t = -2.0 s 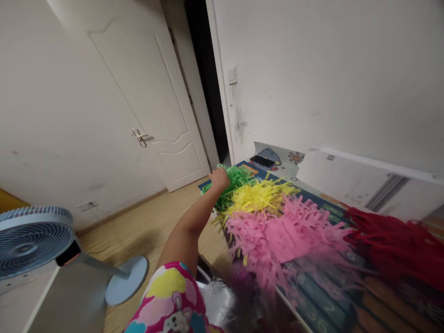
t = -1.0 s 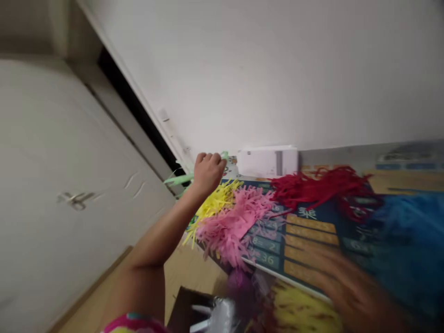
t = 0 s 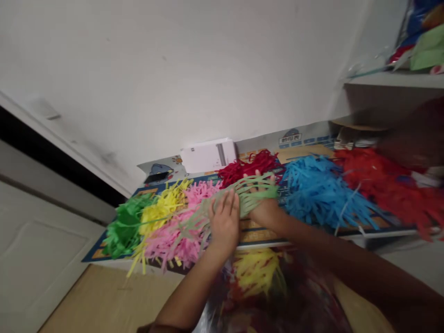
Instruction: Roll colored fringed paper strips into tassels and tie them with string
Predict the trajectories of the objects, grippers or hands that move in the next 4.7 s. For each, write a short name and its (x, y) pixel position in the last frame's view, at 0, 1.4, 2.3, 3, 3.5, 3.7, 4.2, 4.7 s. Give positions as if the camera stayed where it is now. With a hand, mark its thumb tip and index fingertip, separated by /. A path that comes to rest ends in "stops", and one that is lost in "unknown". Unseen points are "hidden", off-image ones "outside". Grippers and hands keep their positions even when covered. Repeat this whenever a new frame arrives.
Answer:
light green fringed paper tassel: (239, 194) (258, 216) (259, 216) (260, 209) (258, 207) (255, 208) (256, 211) (256, 212)
left hand: (234, 209)/(240, 194) (247, 216)/(249, 220) (247, 213)/(245, 213) (250, 218)/(250, 219) (245, 212)/(248, 213) (245, 212)/(248, 214) (243, 212)/(244, 217) (244, 213)/(241, 218)
right hand: (237, 199)/(236, 191) (267, 210)/(270, 215) (264, 207)/(270, 210) (273, 216)/(267, 215) (273, 205)/(269, 207) (268, 210)/(263, 206) (266, 206)/(269, 211) (265, 206)/(272, 209)

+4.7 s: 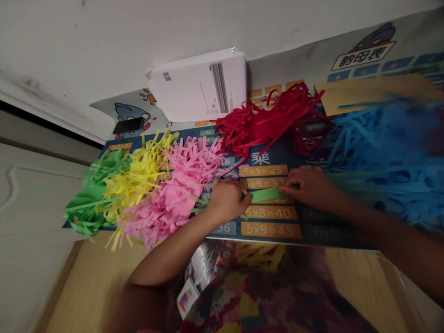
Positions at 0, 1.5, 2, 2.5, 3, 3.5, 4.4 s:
left hand: (248, 195)/(243, 200) (243, 192)/(242, 195) (244, 191)/(247, 188) (263, 195)/(258, 192) (256, 196)/(255, 195) (251, 203)/(251, 203) (266, 209)/(268, 206)
right hand: (280, 187)/(288, 192) (283, 184)/(284, 186) (283, 183)/(284, 185) (271, 186)/(276, 187) (273, 190)/(272, 195) (295, 195)/(295, 198) (286, 203)/(282, 205)

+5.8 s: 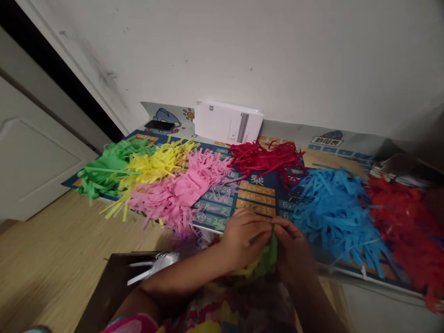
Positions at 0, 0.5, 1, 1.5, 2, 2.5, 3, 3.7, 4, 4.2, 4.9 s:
light green fringed paper tassel: (268, 252) (263, 229) (259, 229) (254, 243) (250, 232) (241, 227) (239, 235) (238, 245) (239, 244) (238, 241) (244, 238)
small twist tie: hidden hidden hidden hidden hidden hidden hidden (301, 168) (304, 170) (286, 185) (263, 218)
left hand: (272, 231)/(276, 232) (275, 217)/(273, 217) (271, 213)/(270, 217) (268, 224)/(267, 229) (269, 215)/(263, 219) (253, 198)/(247, 210) (255, 198)/(249, 207) (259, 207)/(251, 214) (258, 206)/(252, 213) (259, 209)/(257, 212) (257, 213)/(258, 216)
right hand: (274, 226)/(274, 223) (277, 210)/(277, 214) (279, 208)/(277, 207) (276, 219)/(273, 217) (285, 200)/(282, 203) (289, 165)/(288, 165) (297, 168)/(295, 166) (304, 172)/(298, 171) (307, 171)/(305, 171) (289, 188)/(284, 184) (265, 216)/(268, 216)

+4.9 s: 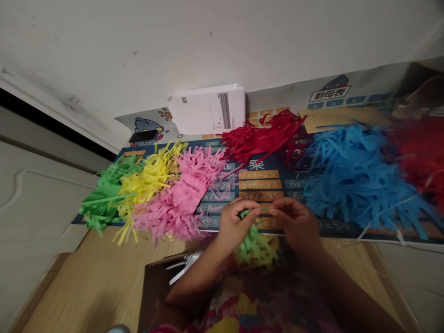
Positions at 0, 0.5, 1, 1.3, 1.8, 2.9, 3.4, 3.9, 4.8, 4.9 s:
light green fringed paper tassel: (251, 239) (254, 237) (253, 238) (253, 236) (253, 236) (261, 238) (270, 228) (270, 237) outside outside
white string with colorful tassels: (380, 215) (380, 215) (380, 215) (380, 215) (380, 215) (380, 215) (380, 215) (392, 207) (282, 286) (287, 285)
left hand: (259, 208)/(261, 210) (263, 209)/(263, 213) (262, 212)/(265, 210) (265, 213)/(263, 206) (270, 215)/(268, 209) (267, 213)/(270, 215) (272, 208)/(269, 211) (273, 221)/(276, 213) (286, 331)/(276, 268) outside/(275, 276)
right hand: (269, 209)/(273, 206) (272, 210)/(274, 209) (272, 210)/(275, 209) (272, 212)/(272, 210) (271, 212)/(270, 209) (279, 214)/(270, 209) (298, 206)/(292, 199) (426, 177)/(415, 184) (291, 307)/(287, 295) (320, 310)/(308, 295)

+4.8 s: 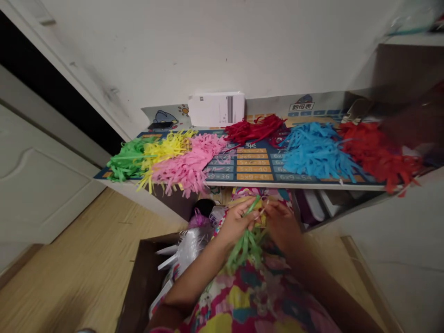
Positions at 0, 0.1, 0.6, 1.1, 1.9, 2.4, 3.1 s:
light green fringed paper tassel: (248, 242) (247, 247) (239, 252) (241, 250) (245, 249) (247, 250) (253, 251)
white string with colorful tassels: (262, 212) (266, 211) (279, 224) (273, 228) (266, 230) stops
left hand: (261, 212)/(258, 195) (260, 220)/(258, 204) (249, 228)/(248, 214) (245, 222)/(245, 220) (249, 225)/(246, 223) (253, 228)/(250, 225) (256, 234)/(261, 234)
right hand: (265, 204)/(264, 206) (282, 203)/(278, 205) (344, 204)/(351, 213) (278, 227)/(279, 229) (263, 229)/(264, 235) (262, 231)/(263, 237) (265, 227)/(266, 230)

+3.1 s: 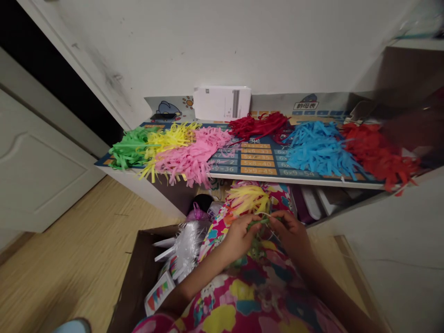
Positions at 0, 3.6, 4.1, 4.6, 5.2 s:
light green fringed paper tassel: (256, 240) (325, 235) (308, 223) (292, 212) (283, 216)
white string with colorful tassels: (268, 222) (278, 200) (263, 191) (255, 196) (251, 194)
left hand: (260, 224)/(265, 224) (202, 188)/(206, 208) (206, 183)/(206, 192) (188, 190)/(187, 197) (177, 179)/(180, 183)
right hand: (270, 217)/(269, 221) (333, 192)/(344, 202) (338, 194)/(346, 202) (331, 192)/(331, 201) (324, 192)/(324, 199)

